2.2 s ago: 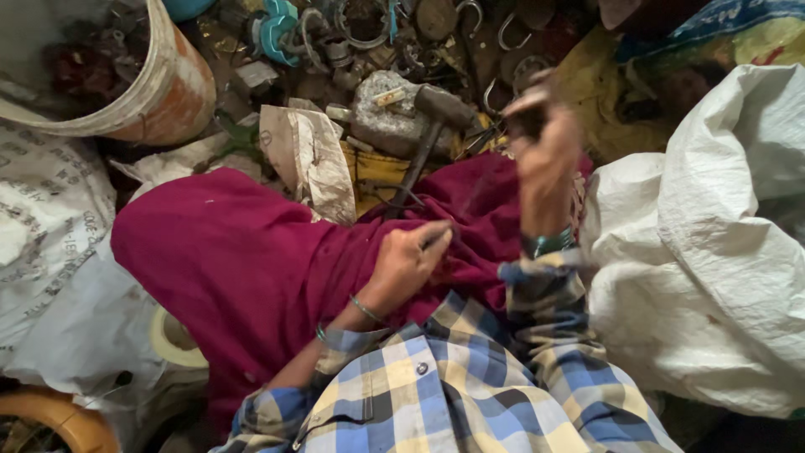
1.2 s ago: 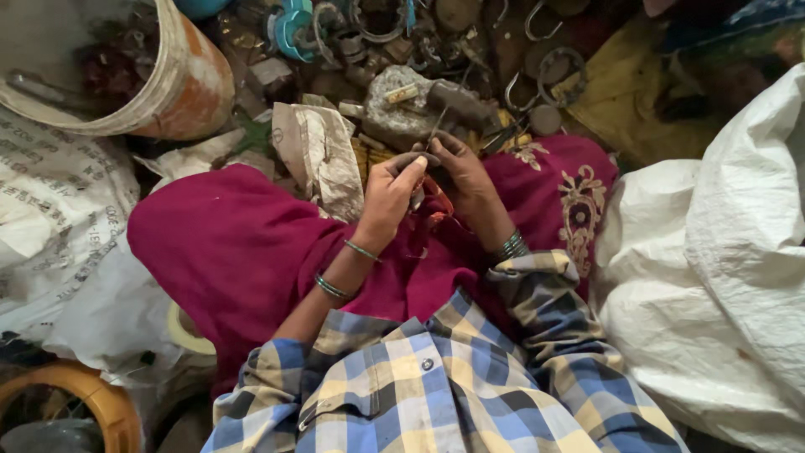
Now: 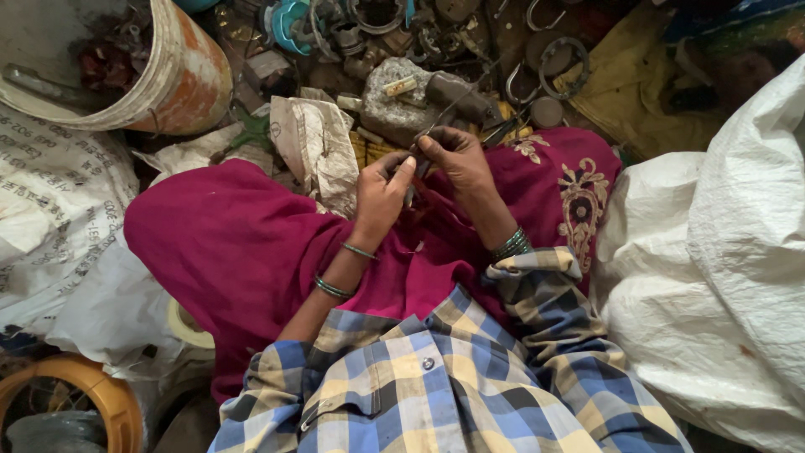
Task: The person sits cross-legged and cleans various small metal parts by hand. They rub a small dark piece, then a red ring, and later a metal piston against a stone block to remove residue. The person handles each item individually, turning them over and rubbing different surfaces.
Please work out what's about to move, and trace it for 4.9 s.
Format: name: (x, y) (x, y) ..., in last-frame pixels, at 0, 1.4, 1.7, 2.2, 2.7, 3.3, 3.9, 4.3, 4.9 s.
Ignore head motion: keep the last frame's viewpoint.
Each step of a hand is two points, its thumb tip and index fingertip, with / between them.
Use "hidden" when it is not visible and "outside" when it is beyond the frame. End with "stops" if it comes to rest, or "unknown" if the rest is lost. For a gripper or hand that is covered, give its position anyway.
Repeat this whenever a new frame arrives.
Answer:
reddish copper wire coil: (416, 198) (364, 175) (361, 180) (355, 190) (350, 198) (361, 203) (371, 208) hidden hidden
thin grey insulated wire: (443, 116) (408, 139) hidden hidden hidden hidden hidden hidden hidden
left hand: (411, 158)/(416, 156) (381, 156)/(378, 153) (376, 155)/(367, 152) (374, 151)/(366, 151) (333, 148)/(337, 150) (372, 163)/(377, 169) (378, 166)/(380, 167) (391, 172)/(384, 172) (411, 176)/(404, 177)
right hand: (424, 141)/(421, 140) (402, 161)/(394, 167) (393, 157)/(391, 161) (391, 155)/(394, 168) (397, 155)/(397, 147) (394, 163)/(392, 156) (398, 162)/(394, 156) (403, 161)/(398, 156) (425, 152)/(419, 150)

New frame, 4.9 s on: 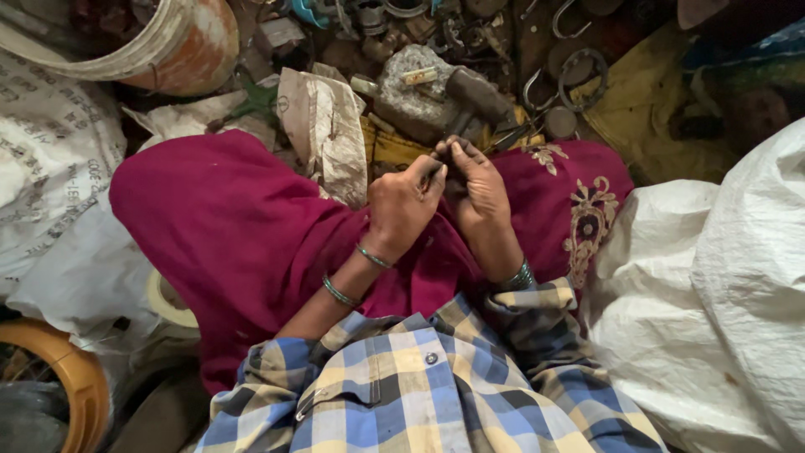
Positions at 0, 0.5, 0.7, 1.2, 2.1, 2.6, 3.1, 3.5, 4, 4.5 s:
reddish copper wire coil: hidden hidden hidden (421, 204) hidden hidden hidden hidden hidden (421, 10)
left hand: (446, 168)/(438, 168) (452, 172)/(443, 173) (446, 170)/(437, 169) (430, 167)/(431, 164) (434, 176)/(428, 166) (429, 170)/(427, 163) (431, 168)/(428, 159) (435, 160)/(431, 152) outside (448, 39)/(452, 6)
right hand: (458, 145)/(452, 142) (464, 146)/(458, 145) (459, 146)/(454, 144) (453, 157)/(449, 149) (447, 165)/(447, 163) (446, 169)/(446, 165) (444, 172)/(445, 169) (449, 158)/(452, 154) outside (473, 13)/(471, 11)

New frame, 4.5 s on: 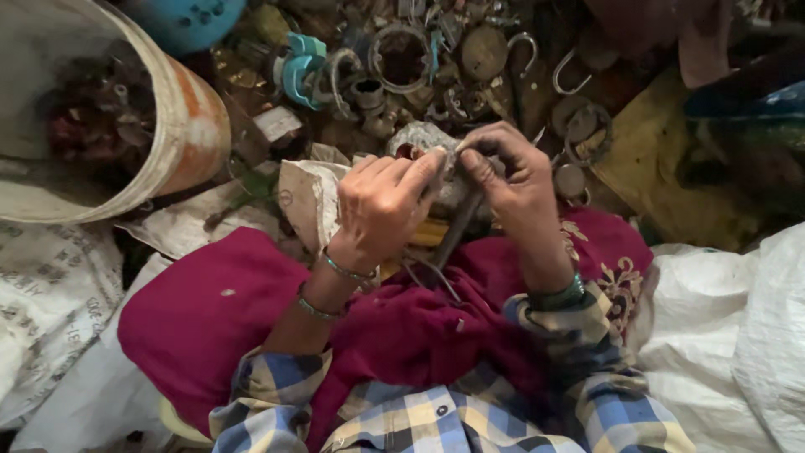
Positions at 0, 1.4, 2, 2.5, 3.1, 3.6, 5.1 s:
reddish copper wire coil: (407, 154) hidden hidden (437, 172) (439, 146) (481, 146) hidden
left hand: (438, 178)/(440, 152) (485, 181)/(471, 173) (467, 170)/(462, 169) (354, 104)/(409, 135) (386, 136)/(406, 105) (440, 176)/(441, 141) (454, 147)/(459, 146)
right hand: (463, 156)/(460, 150) (505, 133)/(492, 139) (501, 133)/(486, 133) (498, 132)/(470, 127) (411, 182)/(470, 114) (513, 124)/(490, 114) (455, 229)/(457, 222)

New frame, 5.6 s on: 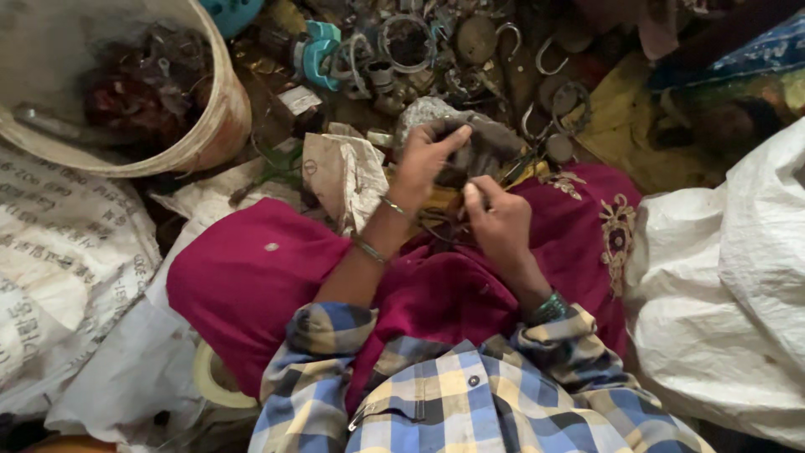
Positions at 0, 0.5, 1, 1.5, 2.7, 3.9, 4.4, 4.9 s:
reddish copper wire coil: hidden (550, 188) (552, 166) (519, 197) hidden (540, 204) (535, 192) (498, 188)
left hand: (466, 130)/(467, 129) (502, 174)/(502, 175) (509, 165)/(507, 155) (485, 145)/(488, 148) (462, 142)/(461, 137) (498, 164)/(502, 163) (509, 188)/(514, 180) (478, 155)/(479, 155)
right hand: (469, 184)/(467, 187) (565, 161)/(558, 164) (567, 145)/(555, 156) (532, 179)/(522, 179) (454, 206)/(463, 209) (553, 179)/(547, 169) (574, 171)/(557, 164) (532, 178)/(513, 178)

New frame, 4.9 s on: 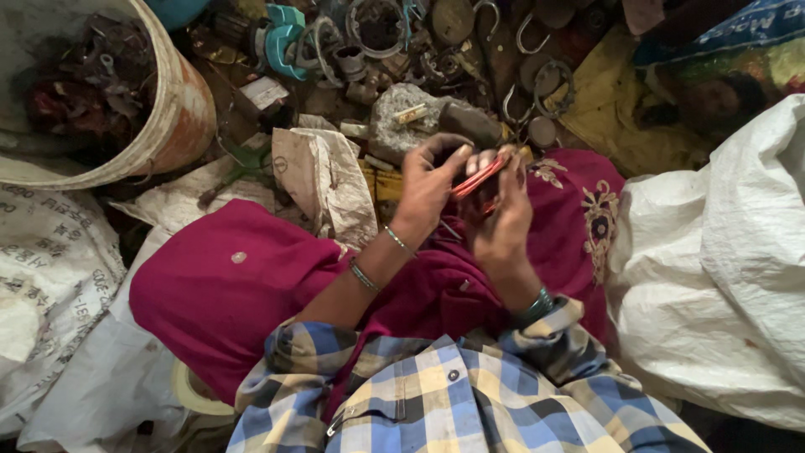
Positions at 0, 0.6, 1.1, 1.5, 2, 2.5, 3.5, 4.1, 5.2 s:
reddish copper wire coil: (481, 177) (611, 166) (617, 166) (553, 174) (432, 223) (473, 205) (541, 176) (485, 191) (533, 186)
thin grey insulated wire: hidden (558, 205) (575, 191) (487, 178) (403, 166) hidden hidden hidden hidden
left hand: (460, 141)/(461, 141) (481, 160)/(487, 129) (544, 238)/(560, 214) (428, 115)/(453, 107) (376, 84)/(385, 95) (381, 82)/(389, 81) (497, 170)/(506, 155) (475, 154)/(475, 154) (501, 167)/(507, 158)
right hand: (515, 166)/(496, 167) (618, 161)/(609, 154) (626, 159)/(619, 154) (573, 158)/(556, 157) (464, 191)/(450, 194) (504, 181)/(486, 184) (564, 170)/(547, 167) (525, 173)/(511, 170) (567, 156)/(547, 151)

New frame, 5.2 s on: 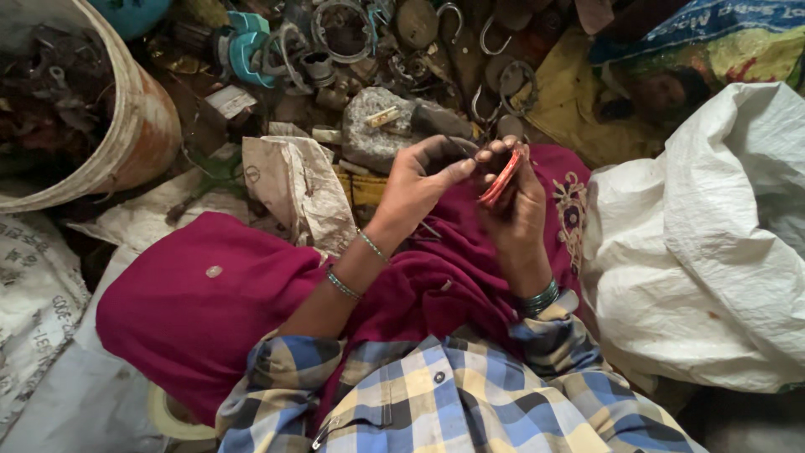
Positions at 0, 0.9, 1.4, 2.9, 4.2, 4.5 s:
reddish copper wire coil: (501, 179) (522, 183) (508, 189) (534, 207) (474, 176) (470, 172)
left hand: (468, 163)/(474, 153) (493, 200)/(492, 186) (478, 193)/(471, 179) (495, 187)/(499, 175) (442, 168)/(440, 153) (443, 170)/(439, 159)
right hand: (530, 148)/(511, 144) (542, 154)/(522, 150) (536, 153)/(516, 154) (576, 170)/(548, 170) (501, 147)/(483, 145) (484, 148)/(468, 150)

